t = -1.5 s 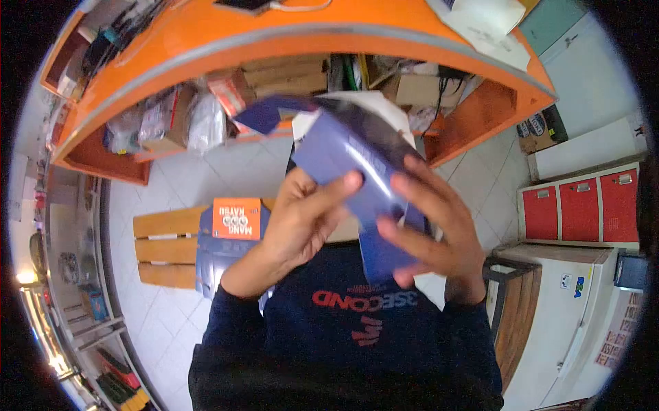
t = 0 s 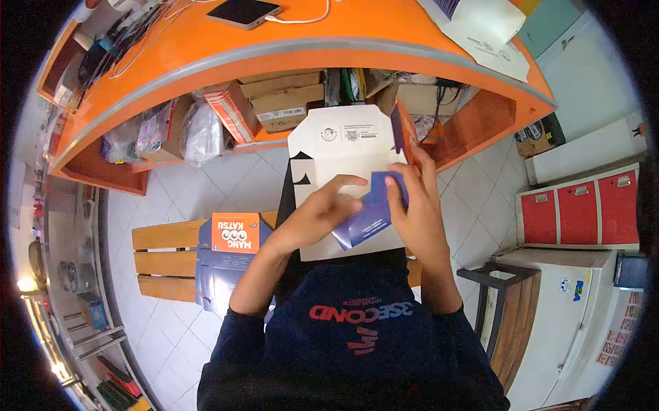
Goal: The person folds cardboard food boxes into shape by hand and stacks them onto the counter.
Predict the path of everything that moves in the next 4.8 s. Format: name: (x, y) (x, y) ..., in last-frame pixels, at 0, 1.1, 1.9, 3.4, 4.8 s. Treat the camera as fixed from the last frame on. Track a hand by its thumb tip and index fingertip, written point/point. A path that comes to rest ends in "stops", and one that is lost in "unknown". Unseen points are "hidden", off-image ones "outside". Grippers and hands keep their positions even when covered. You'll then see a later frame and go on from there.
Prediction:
navy and white cardboard food box: (376, 190) (344, 155) (364, 157) (338, 134) (510, 44)
left hand: (358, 205)/(365, 184) (330, 203)/(338, 188) (365, 175)/(370, 175) (341, 136)/(348, 114) (473, 16)/outside
right hand: (389, 183)/(393, 168) (392, 182)/(401, 170) (389, 161)/(400, 154) (361, 175)/(380, 140) (538, 38)/(540, 34)

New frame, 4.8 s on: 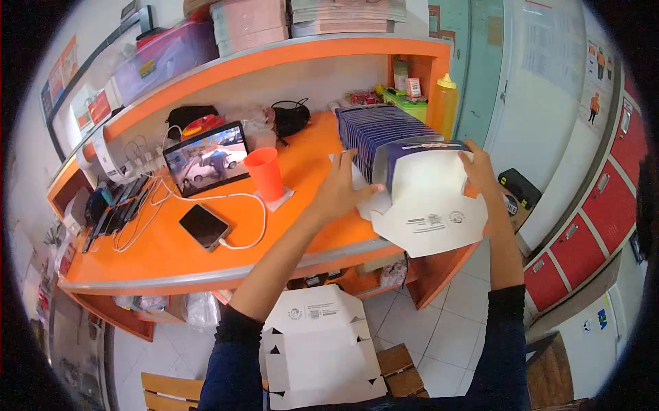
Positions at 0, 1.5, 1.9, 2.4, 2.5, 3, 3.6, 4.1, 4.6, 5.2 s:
navy and white cardboard food box: (425, 195) (404, 187) (399, 191) (399, 185) (399, 184) (396, 178) stops
left hand: (380, 191)/(355, 150) (379, 166)/(367, 128) (369, 204)/(346, 146) (367, 193)/(343, 146) (368, 194)/(344, 145) (367, 157)/(361, 135) (373, 172)/(362, 145) (314, 405)/(325, 368) (335, 397)/(331, 369) (288, 378)/(297, 371)
right hand: (460, 152)/(461, 143) (432, 166)/(435, 166) (430, 188)/(431, 175) (424, 177)/(434, 153) (424, 177)/(432, 153) (432, 142)/(424, 130) (439, 140)/(438, 136) (355, 370)/(377, 349) (358, 378)/(363, 369) (348, 364)/(365, 331)

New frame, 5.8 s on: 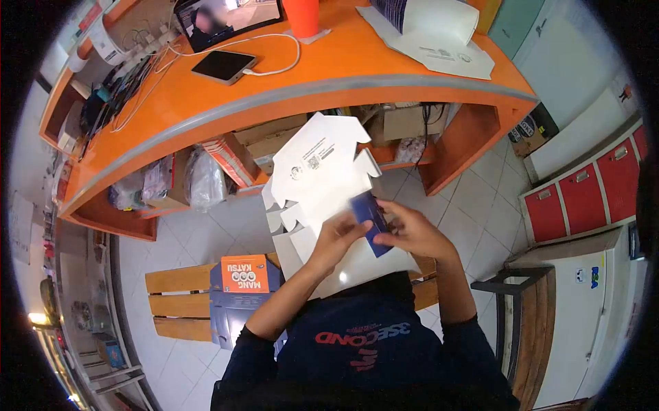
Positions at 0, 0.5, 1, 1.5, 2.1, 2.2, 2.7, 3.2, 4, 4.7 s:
navy and white cardboard food box: (335, 195) (334, 194) (334, 202) (277, 249) (231, 252) (236, 241) (255, 203) (315, 218) (365, 197) (327, 214)
left hand: (369, 222)/(369, 222) (381, 217)/(381, 213) (345, 216)/(348, 219) (249, 262)/(257, 241) (201, 283)/(195, 276) (208, 261)/(205, 250) (273, 240)/(278, 224) (308, 246)/(315, 233) (311, 272)/(274, 201) (318, 234)/(324, 234)
right hand: (375, 238)/(375, 207) (389, 239)/(378, 208) (403, 204)/(400, 211) (378, 218)/(381, 188) (296, 312)/(253, 289) (286, 297)/(243, 281) (276, 247)/(278, 191) (310, 217)/(304, 199) (422, 145)/(403, 146) (357, 202)/(357, 189)

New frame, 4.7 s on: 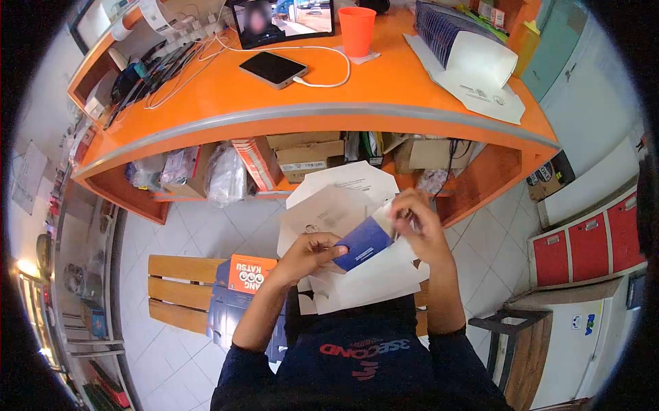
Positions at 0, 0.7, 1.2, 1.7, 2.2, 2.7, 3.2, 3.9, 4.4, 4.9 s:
navy and white cardboard food box: (350, 231) (341, 234) (330, 196) (323, 224) (346, 205) (462, 100) (488, 90) (478, 85) (477, 86) (473, 86)
left hand: (344, 249)/(348, 250) (364, 258)/(366, 252) (295, 209)/(310, 191) (317, 228)/(328, 218) (376, 220)/(384, 241) (525, 145)/(532, 126) (454, 71)/(438, 30) (467, 54)/(463, 25) (465, 53)/(461, 27) (454, 84)/(436, 29)
right hand: (390, 225)/(390, 213) (360, 240)/(358, 231) (347, 266)/(347, 262) (359, 258)/(356, 238) (383, 237)/(396, 222) (545, 116)/(567, 94) (531, 76)/(533, 65) (518, 79)/(519, 61) (513, 67)/(511, 72) (507, 94)/(507, 86)

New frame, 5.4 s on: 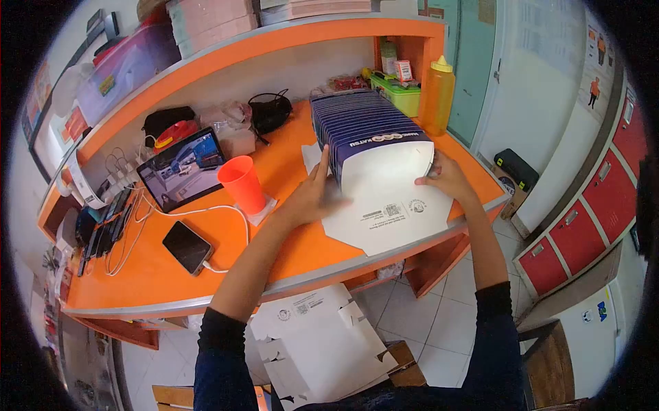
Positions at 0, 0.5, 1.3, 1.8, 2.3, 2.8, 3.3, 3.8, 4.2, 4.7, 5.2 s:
navy and white cardboard food box: (319, 344) (319, 344) (319, 344) (321, 356) (282, 368) (260, 367) (301, 359) (308, 360) (304, 385) (325, 360) (309, 367)
left hand: (350, 207)/(322, 147) (348, 168)/(337, 134) (323, 402)/(323, 359) (335, 400)/(331, 377) (278, 404)/(287, 398) outside/(276, 409) outside (302, 404)/(309, 402) (289, 392)/(297, 389) outside (310, 403)/(309, 396)
right hand: (416, 182)/(425, 157) (424, 138)/(415, 121) (373, 347)/(385, 328) (357, 385)/(356, 376) outside outside (317, 397)/(310, 375) (303, 388)/(301, 381) (311, 401)/(313, 398) (354, 321)/(346, 326) (334, 388)/(333, 375)

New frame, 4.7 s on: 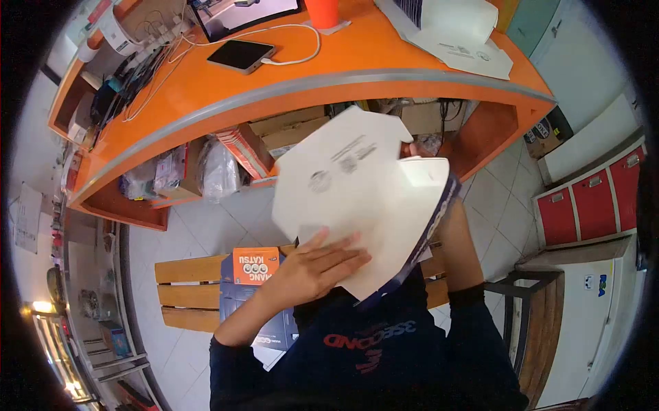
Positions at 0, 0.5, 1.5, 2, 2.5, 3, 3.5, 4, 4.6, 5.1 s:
navy and white cardboard food box: (366, 206) (351, 205) (346, 207) (331, 181) (333, 181) (336, 176) (407, 60) (475, 43) (466, 40) (465, 39)
left hand: (335, 277)/(365, 257) (362, 233)/(359, 227) (361, 214)/(368, 212) (312, 177)/(327, 168) (284, 153)/(313, 150) (318, 172)/(339, 165) (511, 123)/(484, 109) (439, 22)/outside (442, 28)/outside (441, 7)/outside
right hand: (416, 148)/(405, 154) (408, 197)/(405, 183) (375, 197)/(372, 191) (352, 235)/(361, 215) (366, 267)/(351, 242) (370, 227)/(374, 195) (485, 98)/(522, 46) (513, 42)/(517, 24) (502, 38)/(507, 21) (501, 32)/(502, 13)

